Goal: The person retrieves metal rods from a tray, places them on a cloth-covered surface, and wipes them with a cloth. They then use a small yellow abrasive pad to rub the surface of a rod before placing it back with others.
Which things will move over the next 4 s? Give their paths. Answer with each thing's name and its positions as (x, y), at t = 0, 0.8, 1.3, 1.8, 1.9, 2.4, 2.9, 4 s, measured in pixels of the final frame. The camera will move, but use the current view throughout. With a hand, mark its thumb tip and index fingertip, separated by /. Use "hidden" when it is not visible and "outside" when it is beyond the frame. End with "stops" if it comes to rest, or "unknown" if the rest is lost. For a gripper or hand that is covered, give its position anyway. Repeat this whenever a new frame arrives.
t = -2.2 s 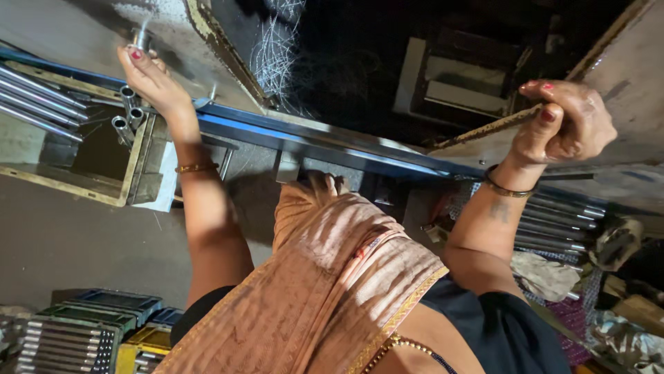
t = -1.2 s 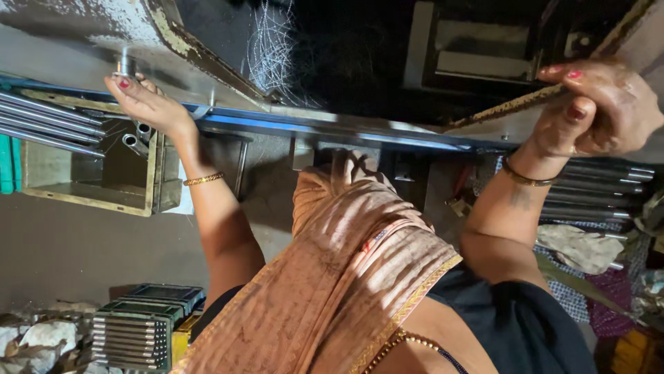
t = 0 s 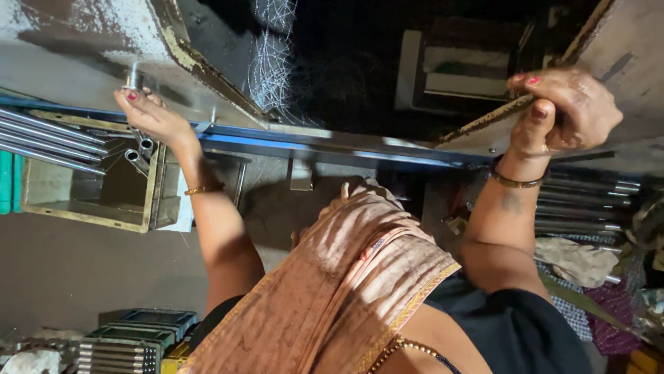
sliding machine door with metal handle: (104, 52) (132, 51) (136, 44) (138, 60) (133, 59) (137, 57) (232, 59) outside
left hand: (126, 93)/(143, 91) (122, 76)/(139, 73) (121, 76)/(138, 71) (126, 75)/(140, 66) (126, 75)/(140, 65) (166, 81)/(182, 84) (338, 109)/(337, 108) (221, 153)/(271, 111)
right hand: (538, 103)/(532, 79) outside outside outside outside (549, 120)/(597, 98) (585, 128)/(621, 112) (490, 158)/(410, 89)

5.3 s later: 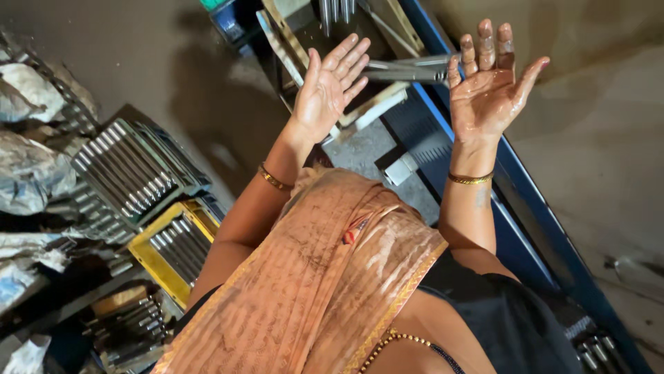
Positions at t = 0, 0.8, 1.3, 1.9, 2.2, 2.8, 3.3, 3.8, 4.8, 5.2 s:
pair of steel tubes: (328, 15) outside outside outside outside (333, 6) outside outside outside outside
pair of steel tubes: (347, 10) outside outside (358, 2) (361, 5) (374, 23) (371, 28) (364, 21) outside (237, 1)
left hand: (309, 50)/(355, 35) outside outside outside (340, 2)/outside (344, 5)/outside outside outside outside outside
right hand: (546, 60)/(504, 30) outside outside (341, 1)/outside (351, 7)/(362, 3) (363, 13)/(369, 4) (356, 24)/(367, 7) (349, 16)/outside outside (227, 3)/outside

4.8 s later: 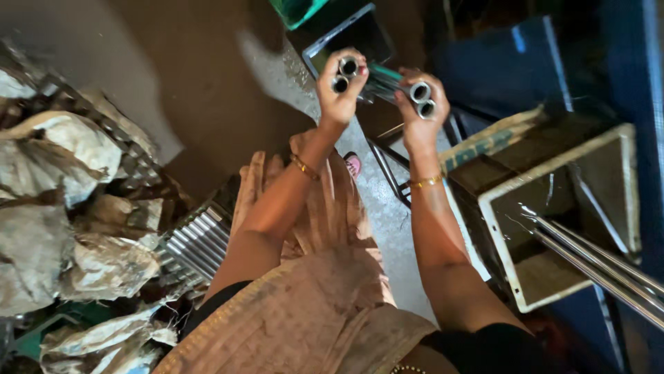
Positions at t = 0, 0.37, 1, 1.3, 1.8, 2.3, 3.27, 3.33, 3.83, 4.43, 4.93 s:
pair of steel tubes: (345, 76) (316, 62) (310, 75) (307, 78) (297, 67) (311, 61) stops
pair of steel tubes: (415, 97) (371, 72) (334, 94) (325, 92) (319, 79) stops
bunch of three steel tubes: (600, 265) (600, 265) (600, 265) (600, 265) (600, 265) (600, 265) (600, 265) (600, 265) (589, 265) (591, 278) (586, 261)
left hand: (365, 67)/(358, 56) (330, 55)/(325, 51) (320, 67)/(314, 62) (317, 77)/(311, 70) (306, 65)/(298, 56) (284, 94)/(271, 87) (546, 162)/(561, 176) (558, 180)/(568, 194) (641, 274)/(636, 262) (628, 295)/(651, 279) (595, 268)/(620, 256)
right hand: (396, 93)/(411, 82) (355, 70)/(363, 60) (326, 92)/(328, 81) (315, 95)/(313, 89) (297, 92)/(299, 71) (316, 119)/(324, 92) (598, 264)/(588, 228) (605, 283)/(600, 248) (632, 315)/(633, 311) (606, 277)/(622, 285) (579, 257)/(606, 266)

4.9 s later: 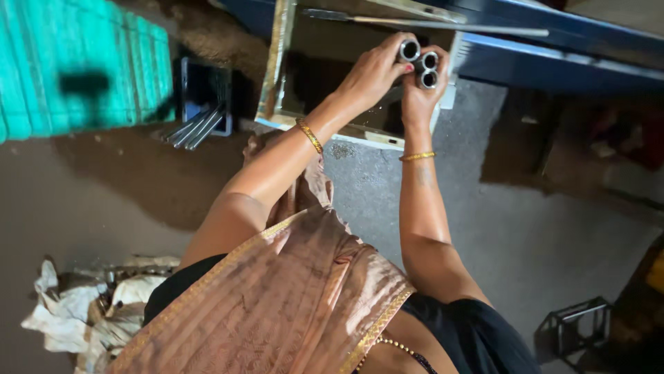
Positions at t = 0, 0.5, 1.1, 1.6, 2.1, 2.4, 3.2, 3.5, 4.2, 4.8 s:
bunch of three steel tubes: (420, 63) (415, 64) (316, 79) (193, 102) (197, 111) (204, 125) (194, 124) stops
left hand: (411, 67)/(410, 40) (392, 74)/(386, 44) (273, 89)/(249, 67) (163, 105)/(146, 95) (184, 110)/(173, 105) (192, 120)/(182, 113) (196, 141)/(182, 125) (204, 158)/(194, 144) (207, 87)/(195, 71) (288, 56)/(268, 25)
right hand: (408, 68)/(423, 55) (394, 70)/(403, 47) (246, 79)/(262, 64) (177, 104)/(167, 94) (179, 113)/(174, 102) (193, 129)/(183, 116) (189, 149)/(177, 110) (209, 124)/(216, 111) (220, 78)/(215, 68) (363, 92)/(408, 64)

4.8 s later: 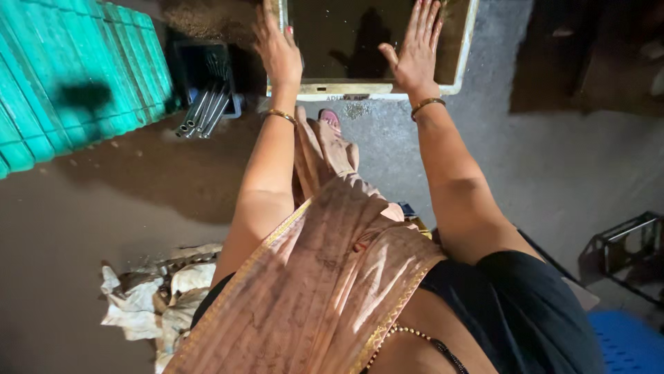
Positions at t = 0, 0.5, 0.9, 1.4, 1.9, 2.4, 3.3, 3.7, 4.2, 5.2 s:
left hand: (288, 20)/outside (285, 24)/outside (297, 22)/outside (378, 81)/(355, 28) (339, 136)/(327, 92) (227, 138)/(213, 147) (384, 75)/(432, 89) (515, 92)/(536, 105) (638, 116)/(651, 126) outside
right hand: (376, 43)/outside (376, 119)/(405, 70) (426, 104)/(441, 70) (417, 98)/(448, 55) (413, 89)/(447, 46) (416, 87)/(449, 57) (502, 177)/(480, 138) (590, 202)/(583, 166) (642, 236)/(649, 212) outside

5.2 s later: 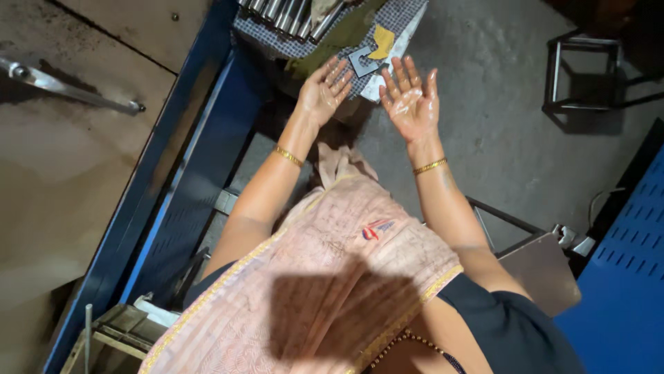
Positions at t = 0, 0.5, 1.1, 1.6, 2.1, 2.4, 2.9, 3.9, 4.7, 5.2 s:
left hand: (328, 60)/(340, 50) outside outside outside outside outside outside outside outside outside
right hand: (435, 69)/(408, 59) outside outside outside outside outside outside outside outside unknown

